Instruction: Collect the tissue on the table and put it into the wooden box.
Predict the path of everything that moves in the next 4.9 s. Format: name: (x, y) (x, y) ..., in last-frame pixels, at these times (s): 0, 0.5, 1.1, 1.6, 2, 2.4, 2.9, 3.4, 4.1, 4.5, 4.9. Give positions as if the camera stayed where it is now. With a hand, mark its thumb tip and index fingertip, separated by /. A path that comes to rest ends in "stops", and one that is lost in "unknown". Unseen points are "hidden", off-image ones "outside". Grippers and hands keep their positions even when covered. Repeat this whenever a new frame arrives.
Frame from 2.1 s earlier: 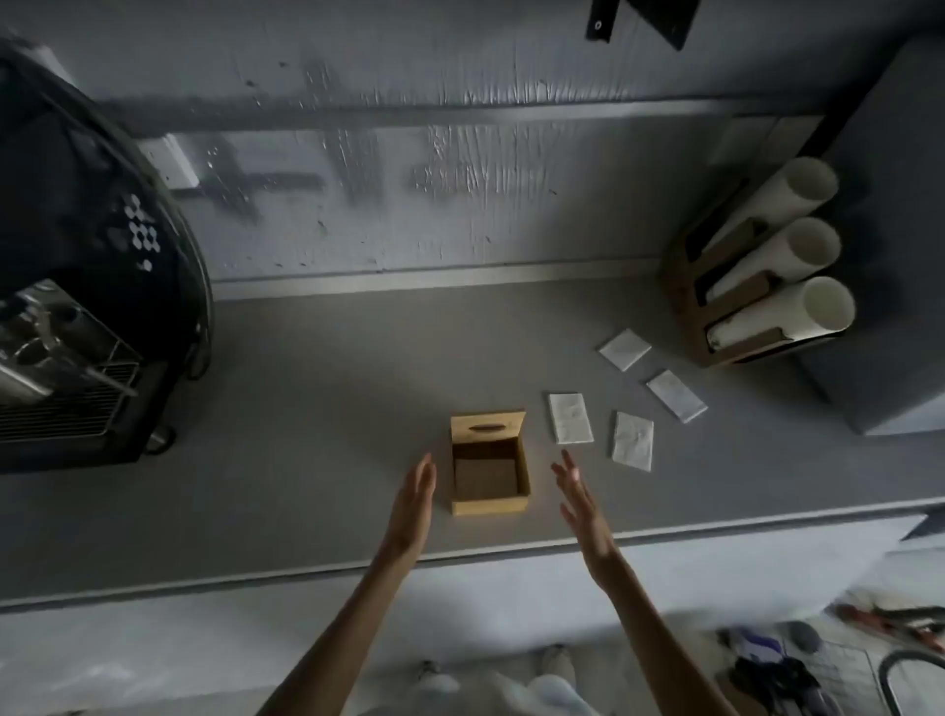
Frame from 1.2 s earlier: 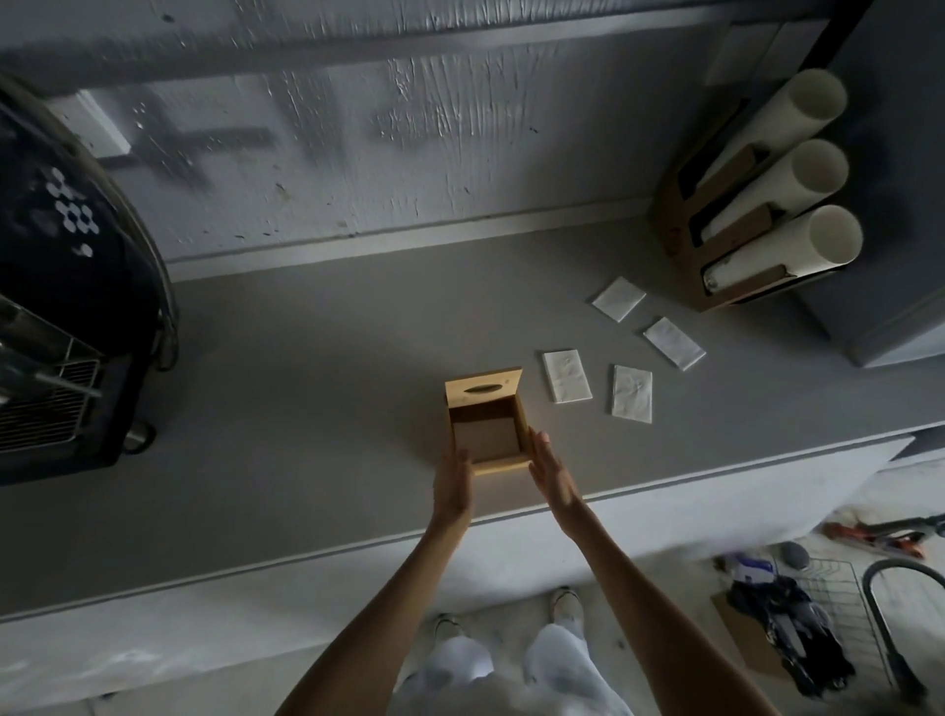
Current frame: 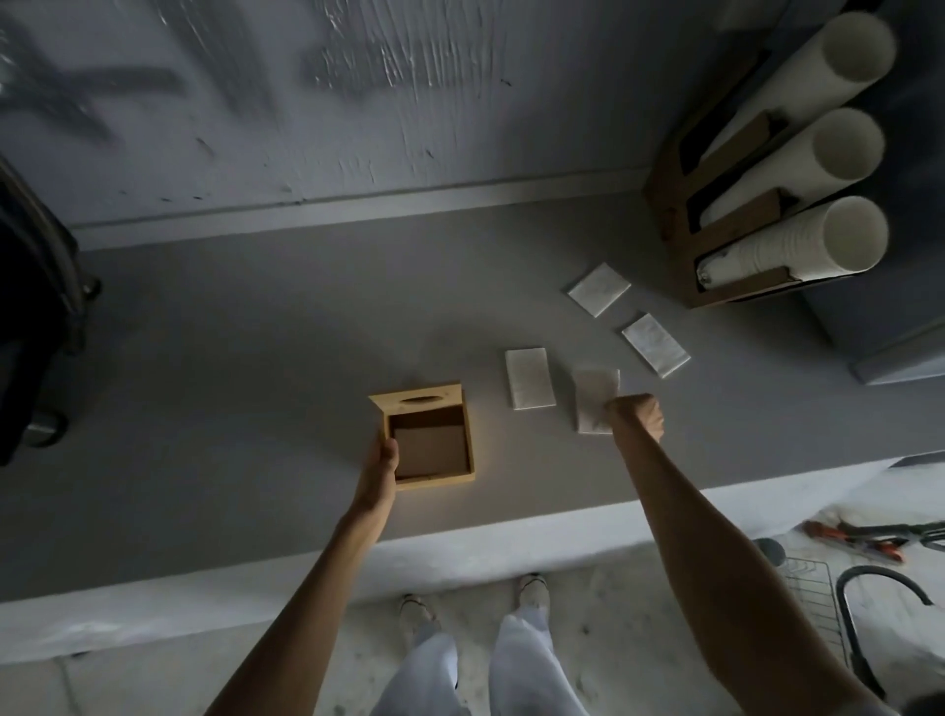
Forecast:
folded white tissue: (596, 400) (532, 370) (518, 371) (514, 378) (518, 379) (617, 354) (653, 341) (646, 345) (619, 270) (595, 280) (565, 283)
folded white tissue: (598, 289) (598, 289) (598, 289) (598, 289) (598, 289) (598, 289) (598, 289) (598, 289) (598, 289) (598, 289) (563, 288)
left hand: (392, 436)/(391, 429) (396, 438)/(386, 421) (396, 439)/(385, 422) (397, 438)/(384, 420) (394, 435)/(386, 418) (438, 420)/(430, 407) (464, 412)/(452, 399) (467, 407)/(456, 399) (474, 402)/(455, 395) stops
right hand: (615, 407)/(625, 407) (542, 376)/(550, 371) (533, 373)/(538, 365) (530, 381)/(537, 373) (534, 384)/(538, 376) (628, 362)/(634, 355) (669, 346)/(673, 346) (650, 348)/(660, 340) (606, 281)/(617, 288) (590, 288)/(609, 298) (581, 281)/(590, 282)

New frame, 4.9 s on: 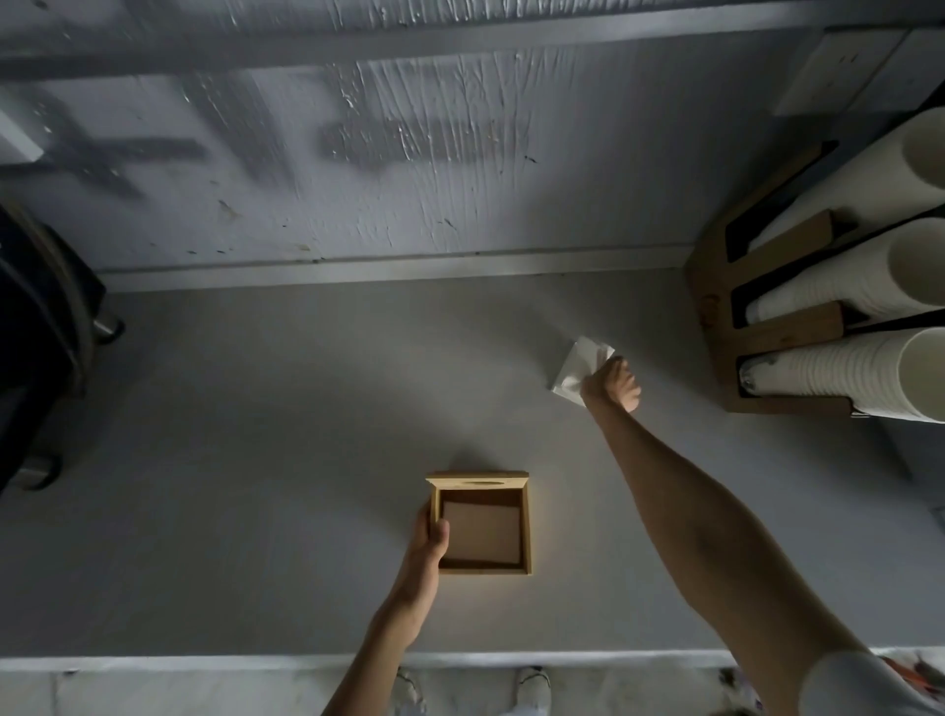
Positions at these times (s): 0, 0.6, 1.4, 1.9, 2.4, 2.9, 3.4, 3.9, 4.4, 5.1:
folded white tissue: (583, 371) (618, 521) (667, 607) (666, 612) (669, 623) (665, 615) (649, 634) (478, 538) stops
left hand: (454, 514)/(447, 496) (519, 602)/(535, 557) (657, 623)/(644, 584) (628, 631)/(651, 575) (628, 615)/(633, 597) (619, 612)/(621, 592) (608, 625)/(603, 610) (440, 531)/(430, 525) (469, 521)/(461, 529) (446, 530)/(448, 508)
right hand: (602, 369)/(613, 370) (612, 544)/(612, 530) (679, 630)/(705, 574) (694, 656)/(703, 587) (717, 641)/(715, 612) (711, 635)/(705, 616) (699, 643)/(697, 625) (514, 537)/(511, 521) (488, 529)/(496, 512) (517, 537)/(521, 523)

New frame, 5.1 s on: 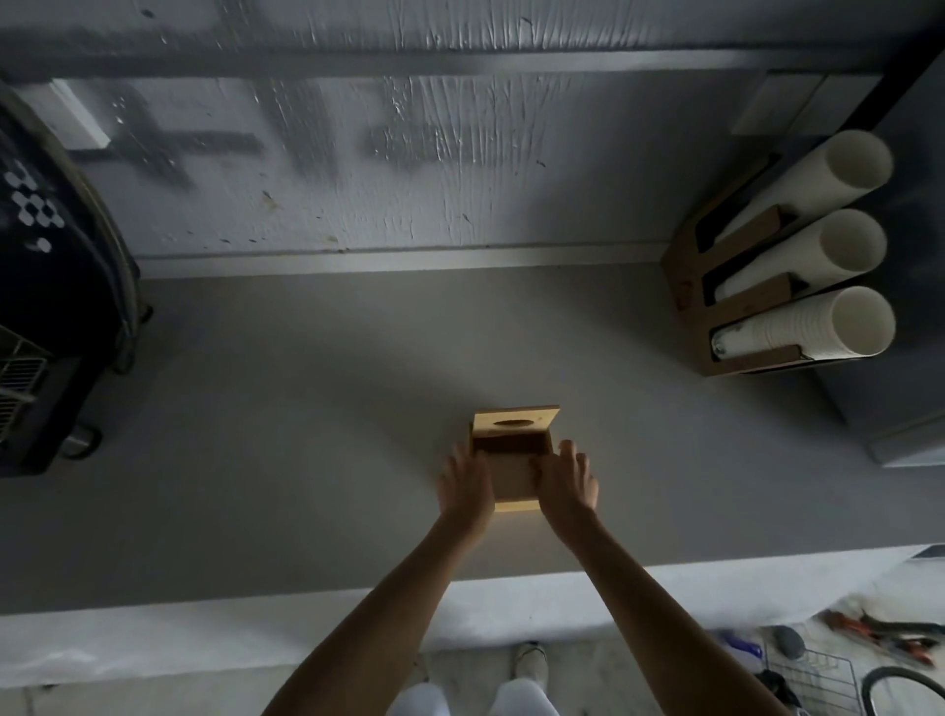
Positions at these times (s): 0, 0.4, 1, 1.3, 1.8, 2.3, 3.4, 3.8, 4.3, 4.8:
wooden tissue box: (512, 464) (512, 464) (512, 464) (512, 464) (512, 464) (512, 464) (512, 464) (512, 464) (513, 468) (481, 469)
folded white tissue: (511, 475) (509, 476) hidden hidden hidden hidden (512, 475) (511, 478) (477, 475) (477, 475)
left hand: (482, 471)/(480, 455) (487, 471)/(484, 457) (486, 468)/(479, 466) (488, 470)/(481, 466) (492, 475)/(485, 472) (492, 477)/(481, 468) (480, 471)/(478, 462) (480, 471)/(480, 462) (471, 487)/(491, 486) (441, 497)/(458, 506)
right hand: (542, 473)/(544, 464) (536, 473)/(538, 464) (489, 482)/(490, 468) (489, 485)/(491, 459) (490, 488)/(499, 461) (483, 488)/(480, 462) (546, 468)/(542, 454) (541, 476)/(541, 459) (554, 478)/(535, 465) (525, 485)/(505, 462)

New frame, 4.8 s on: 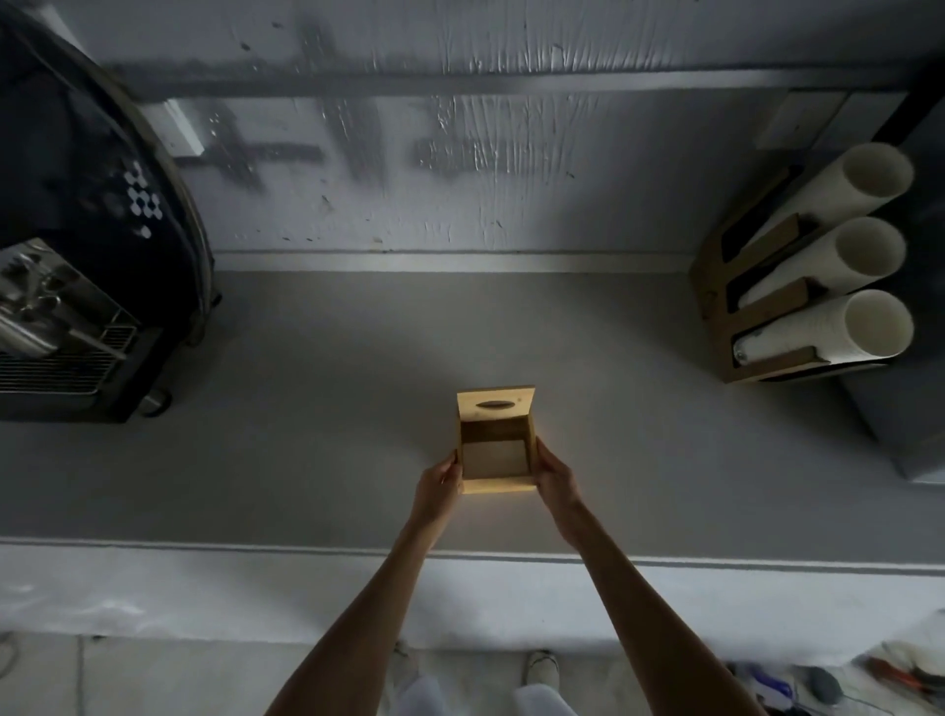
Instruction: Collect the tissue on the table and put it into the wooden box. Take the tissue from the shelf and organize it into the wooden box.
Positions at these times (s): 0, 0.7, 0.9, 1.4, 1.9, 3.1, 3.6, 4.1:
left hand: (458, 469)/(473, 478) (440, 458)/(444, 477) (441, 453)/(446, 474) (396, 301)/(398, 284) outside outside outside outside
right hand: (537, 465)/(520, 443) (535, 448)/(522, 450) (524, 442)/(520, 447) (483, 318)/(497, 296) outside outside outside outside

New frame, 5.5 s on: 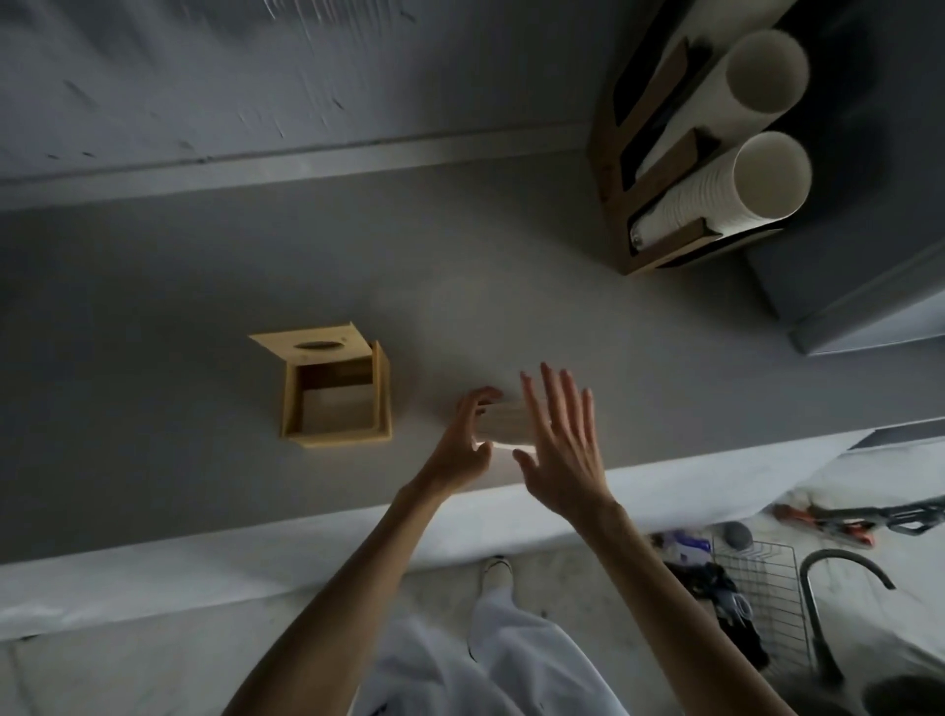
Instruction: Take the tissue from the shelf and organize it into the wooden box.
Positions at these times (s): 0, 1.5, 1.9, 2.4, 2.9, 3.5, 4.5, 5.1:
thick stack of white tissues: (505, 422) (534, 419) (540, 426) (532, 425) (529, 426) (525, 426) (516, 428) (472, 433)
left hand: (486, 446)/(498, 394) (506, 399)/(514, 391) (506, 399)/(516, 408) (512, 444)/(504, 387) (503, 447)/(500, 404) (489, 444)/(504, 405) (491, 445)/(490, 411) (439, 441)/(438, 423)
right hand: (517, 452)/(530, 375) (546, 459)/(553, 391) (554, 448)/(560, 406) (558, 444)/(566, 407) (547, 447)/(560, 400) (535, 449)/(550, 380) (540, 447)/(543, 409) (505, 439)/(507, 417)

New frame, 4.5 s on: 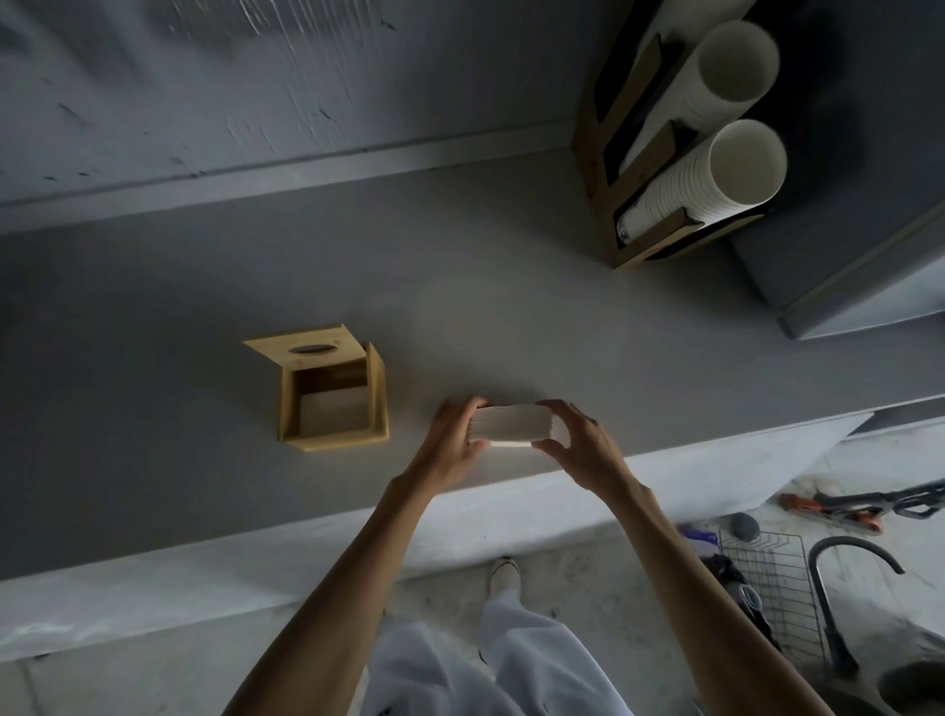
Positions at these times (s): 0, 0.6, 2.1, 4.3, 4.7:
thick stack of white tissues: (511, 424) (467, 428) (316, 399) (331, 403) (330, 403)
left hand: (487, 441)/(485, 408) (433, 438)/(432, 421) (286, 400)/(297, 401) unknown
right hand: (535, 442)/(536, 404) (499, 433)/(500, 412) (353, 392)/(362, 393) (369, 406)/(371, 369) (365, 413)/(360, 381)

